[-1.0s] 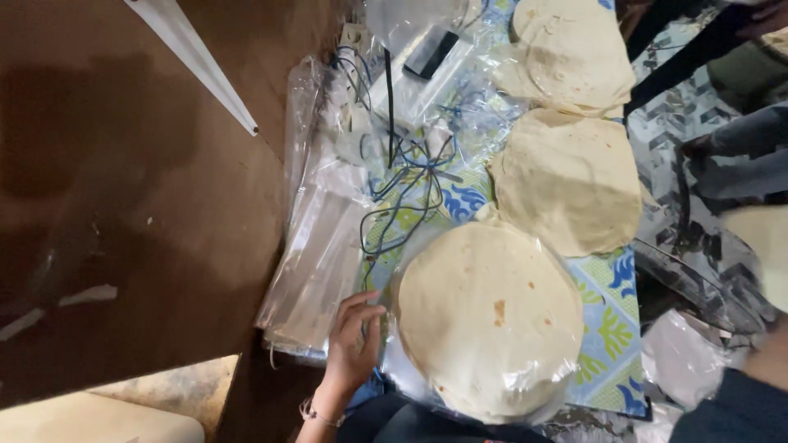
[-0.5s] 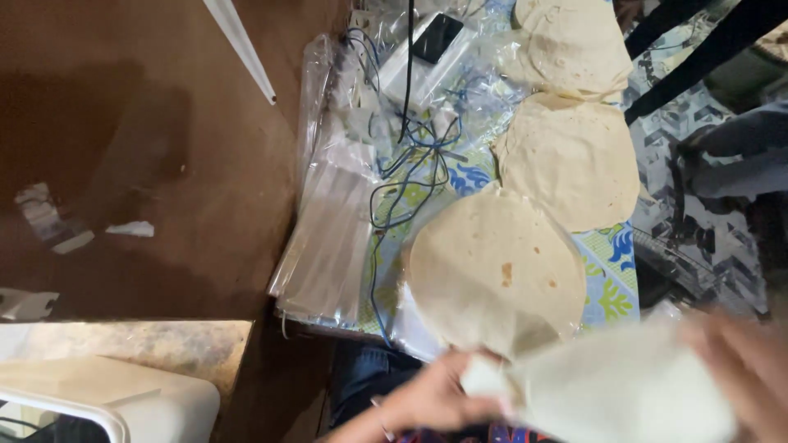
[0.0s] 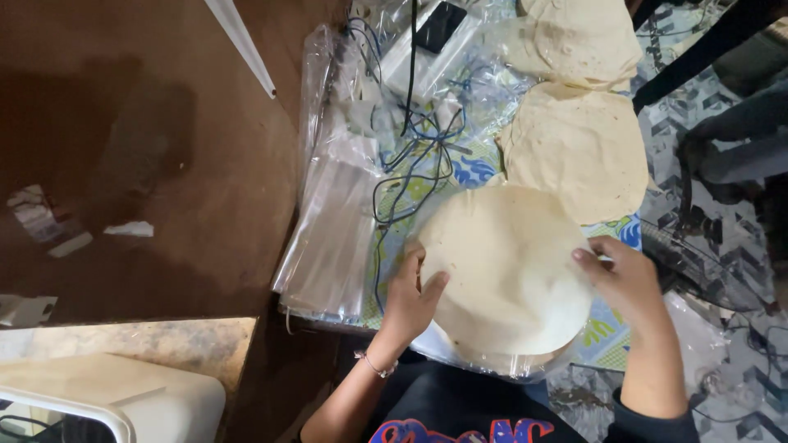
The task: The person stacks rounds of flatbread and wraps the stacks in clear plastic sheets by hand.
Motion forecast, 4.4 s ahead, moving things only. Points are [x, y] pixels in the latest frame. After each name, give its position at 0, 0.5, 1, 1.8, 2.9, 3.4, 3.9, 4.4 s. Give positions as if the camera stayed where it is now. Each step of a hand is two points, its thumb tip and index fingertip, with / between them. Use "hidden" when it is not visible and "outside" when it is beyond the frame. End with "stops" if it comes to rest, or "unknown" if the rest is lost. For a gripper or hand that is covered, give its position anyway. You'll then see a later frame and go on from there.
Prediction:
clear plastic sheet: hidden hidden [336, 229] [404, 170] [480, 296] [618, 300] [665, 295] [523, 277]
clear plastic sheet: hidden hidden hidden hidden hidden [274, 226] [323, 220] [325, 236]
left hand: [447, 276]/[429, 251] [443, 300]/[427, 264] [342, 247]/[335, 232] [315, 273]/[319, 259] [410, 267]/[412, 261] [284, 243]/[295, 245] [330, 232]/[341, 208] [452, 260]/[447, 249]
right hand: [573, 258]/[581, 253] [583, 270]/[604, 270] [618, 278]/[640, 277] [500, 287]/[499, 247] [550, 301]/[553, 300] [667, 278]/[662, 289] [716, 300]/[682, 294] [624, 247]/[599, 240]

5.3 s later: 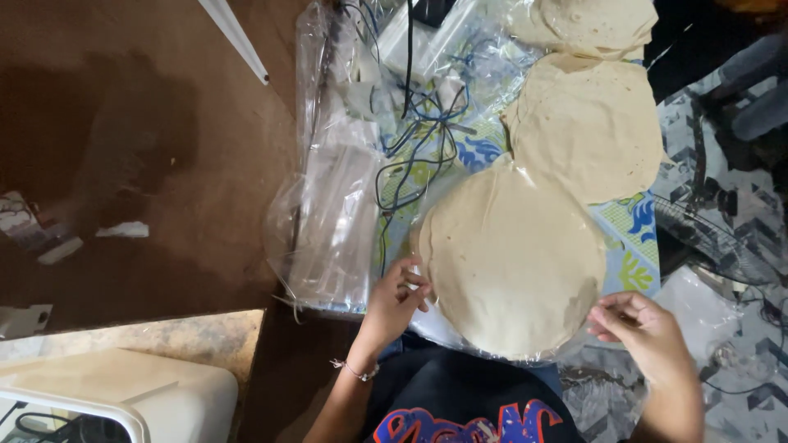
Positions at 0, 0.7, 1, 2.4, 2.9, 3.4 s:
round pale flatbread: [585, 128] [585, 128] [585, 128] [603, 105] [606, 185] [610, 333]
clear plastic sheet: [511, 271] [523, 263] [533, 243] stops
left hand: [427, 289]/[419, 261] [506, 278]/[499, 233] [507, 275]/[499, 226] [510, 269]/[496, 221] [512, 269]/[514, 233] [489, 298]/[494, 284]
right hand: [602, 312]/[600, 306] [603, 244]/[614, 233] [595, 209]/[592, 188] [635, 111]/[633, 111] unknown

